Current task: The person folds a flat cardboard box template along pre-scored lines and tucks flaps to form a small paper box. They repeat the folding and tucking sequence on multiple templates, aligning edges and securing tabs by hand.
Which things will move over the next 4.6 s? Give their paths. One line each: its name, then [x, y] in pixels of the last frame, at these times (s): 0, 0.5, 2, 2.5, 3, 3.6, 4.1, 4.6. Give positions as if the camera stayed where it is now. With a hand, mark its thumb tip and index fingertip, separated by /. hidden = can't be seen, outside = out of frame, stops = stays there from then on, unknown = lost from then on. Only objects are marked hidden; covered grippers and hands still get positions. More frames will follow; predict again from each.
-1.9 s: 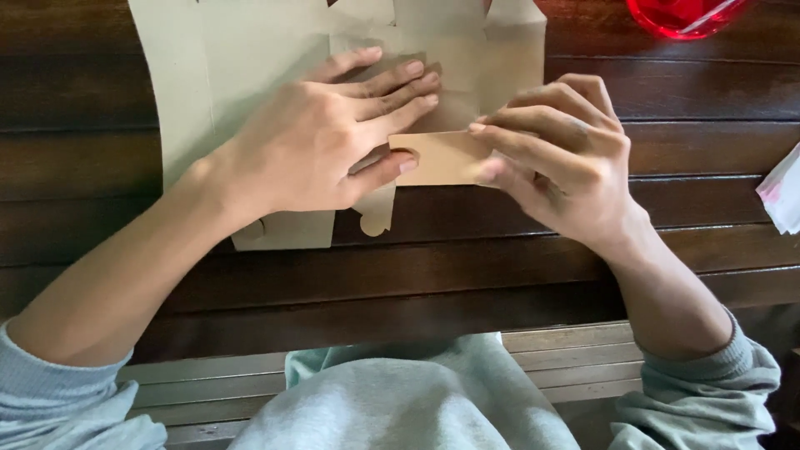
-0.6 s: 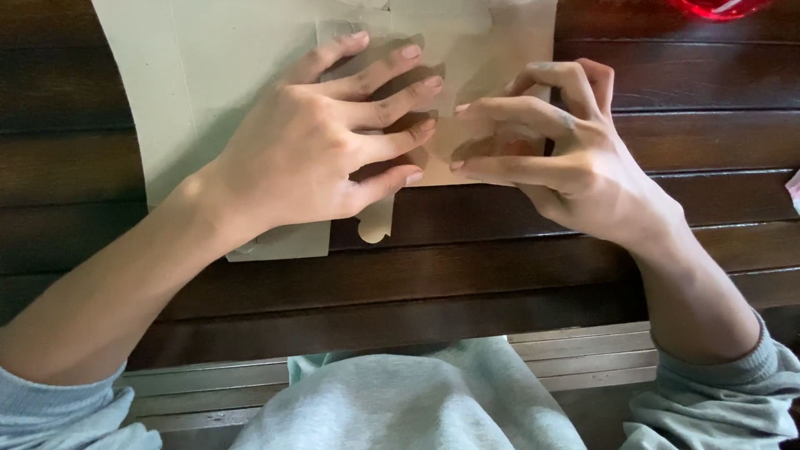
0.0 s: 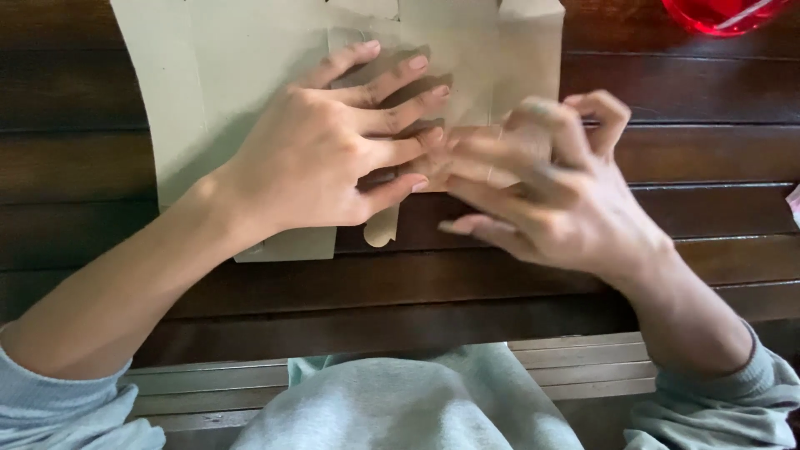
flat brown cardboard box template: [350, 75] [346, 81] [348, 79] [348, 79] [348, 80] [378, 101] [396, 111] [414, 112]
left hand: [426, 181]/[440, 143] [413, 173]/[435, 146] [412, 189]/[432, 150] [411, 189]/[435, 146] [415, 194]/[433, 157] [416, 245]/[435, 175] [412, 230]/[413, 191] [411, 206]/[406, 186]
right hand: [443, 228]/[446, 178] [413, 270]/[413, 192] [452, 269]/[478, 190] [456, 264]/[481, 187] [497, 198]/[490, 191] [528, 199]/[515, 194] [537, 194]/[537, 192] [543, 213]/[533, 217]

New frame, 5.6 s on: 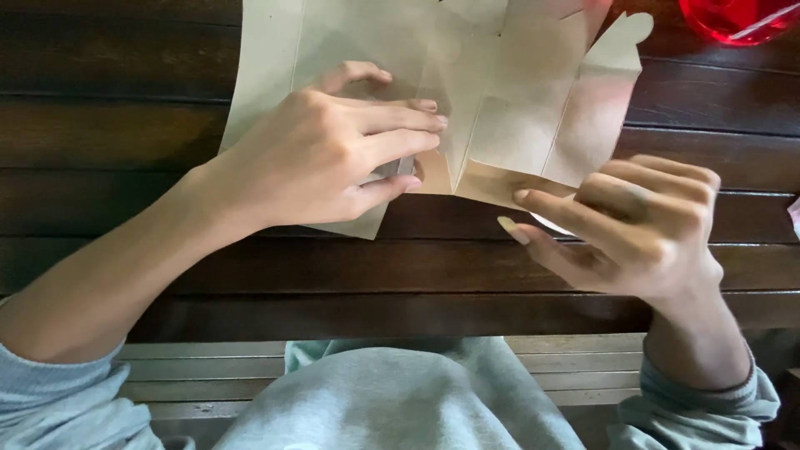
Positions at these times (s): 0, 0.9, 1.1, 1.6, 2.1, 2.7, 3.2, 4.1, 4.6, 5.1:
left hand: [417, 180]/[434, 147] [410, 166]/[426, 159] [413, 165]/[427, 160] [420, 165]/[430, 166] [411, 163]/[431, 165] [408, 171]/[433, 166] [408, 171]/[427, 166] [414, 175]/[430, 164] [413, 174]/[431, 162] [411, 173]/[424, 168]
right hand: [507, 225]/[523, 200] [504, 174]/[494, 162] [502, 175]/[494, 161] [524, 162]/[495, 159] [447, 207]/[469, 185] [412, 257]/[428, 173] [403, 287]/[398, 231] [428, 226]/[434, 169] [425, 229]/[435, 182] [430, 227]/[435, 177]

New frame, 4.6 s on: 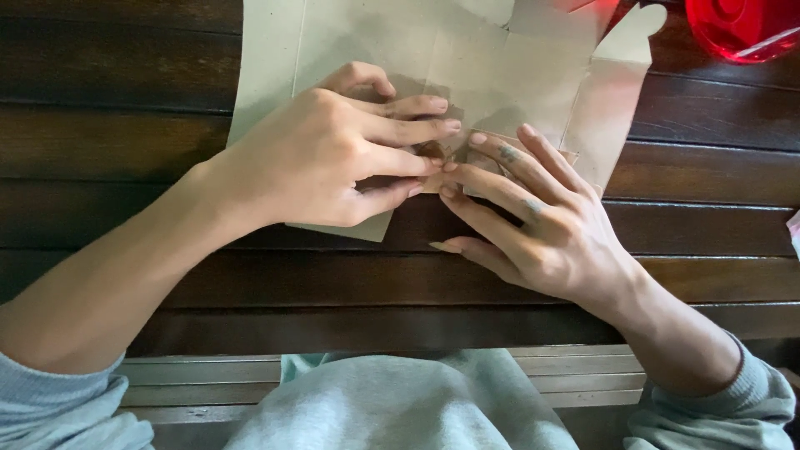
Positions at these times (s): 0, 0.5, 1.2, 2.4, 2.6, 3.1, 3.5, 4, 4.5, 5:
flat brown cardboard box template: [438, 91] [437, 95] [441, 83] [442, 86] [439, 86] [437, 86] [443, 85] [451, 87] [449, 92] [454, 100]
left hand: [424, 185]/[443, 173] [422, 184]/[436, 179] [423, 187]/[439, 178] [423, 191]/[445, 177] [421, 192]/[441, 180] [422, 190]/[439, 179] [418, 190]/[440, 183] [417, 192]/[438, 187] [415, 192]/[433, 187] [411, 200]/[440, 181]
right hand: [435, 241]/[447, 194] [440, 238]/[447, 188] [441, 238]/[444, 187] [436, 239]/[436, 189] [437, 241]/[436, 190] [438, 239]/[453, 200] [431, 263]/[425, 196] [436, 266]/[449, 193] [431, 276]/[448, 201] [431, 292]/[445, 199]

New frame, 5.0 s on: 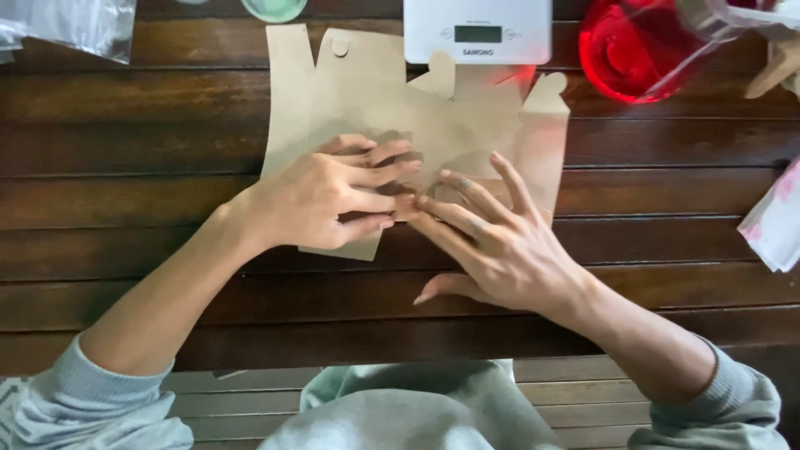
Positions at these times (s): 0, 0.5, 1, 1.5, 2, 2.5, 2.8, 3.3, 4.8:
flat brown cardboard box template: [412, 148] [422, 147] [419, 158] [415, 155] [403, 148] [404, 140] [406, 142] [407, 141] [402, 160]
left hand: [390, 223]/[411, 208] [390, 266]/[431, 204] [365, 271]/[411, 200] [334, 216]/[348, 209] [338, 206]/[363, 177] [338, 208]/[358, 196] [338, 213]/[355, 194] [343, 214]/[350, 198] [340, 254]/[347, 220]
right hand: [411, 297]/[411, 216] [411, 300]/[419, 224] [426, 283]/[440, 226] [423, 270]/[428, 218] [375, 275]/[378, 227] [384, 246]/[380, 210] [391, 226]/[383, 205] [399, 214]/[392, 199] [397, 206]/[406, 125]

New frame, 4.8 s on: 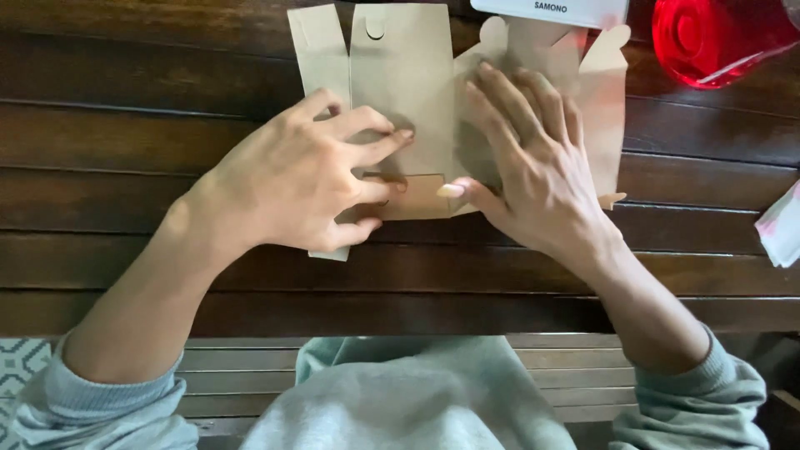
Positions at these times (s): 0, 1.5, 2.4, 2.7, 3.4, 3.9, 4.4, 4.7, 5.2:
flat brown cardboard box template: [460, 127] [461, 109] [467, 107] [469, 105] [462, 122] stops
left hand: [379, 226]/[387, 189] [373, 201]/[375, 176] [381, 178]/[381, 165] [378, 174]/[375, 162] [377, 216]/[388, 196] [368, 216]/[387, 202] [347, 202]/[375, 206] [335, 206]/[364, 213] [353, 203]/[379, 210]
right hand: [450, 179]/[470, 87] [440, 186]/[435, 188] [456, 169]/[452, 170] [452, 171]/[450, 170] [394, 263]/[395, 210] [395, 254]/[422, 211] [396, 259]/[410, 211] [365, 306]/[356, 204] [370, 314]/[372, 204]

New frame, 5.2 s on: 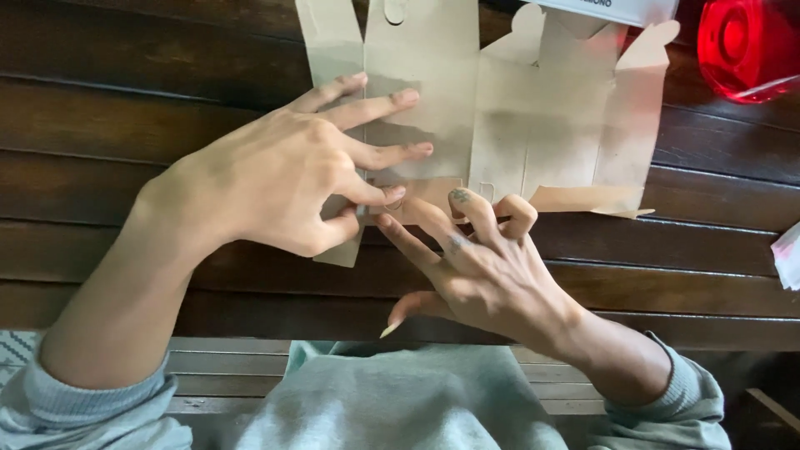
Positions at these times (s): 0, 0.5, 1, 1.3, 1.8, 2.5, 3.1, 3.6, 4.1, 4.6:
left hand: [364, 210]/[390, 217] [367, 208]/[399, 207] [364, 205]/[396, 209] [329, 269]/[402, 199] [333, 212]/[388, 193] [360, 219]/[388, 120] [353, 227]/[367, 26] [359, 231]/[309, 1] [348, 218]/outside [339, 213]/outside
right hand: [375, 325]/[384, 213] [407, 316]/[426, 210] [430, 306]/[466, 213] [449, 251]/[462, 211] [467, 243]/[462, 213] [454, 248]/[463, 212] [430, 246]/[432, 202] [433, 249]/[433, 201] [434, 247]/[433, 203] [439, 238]/[430, 201]

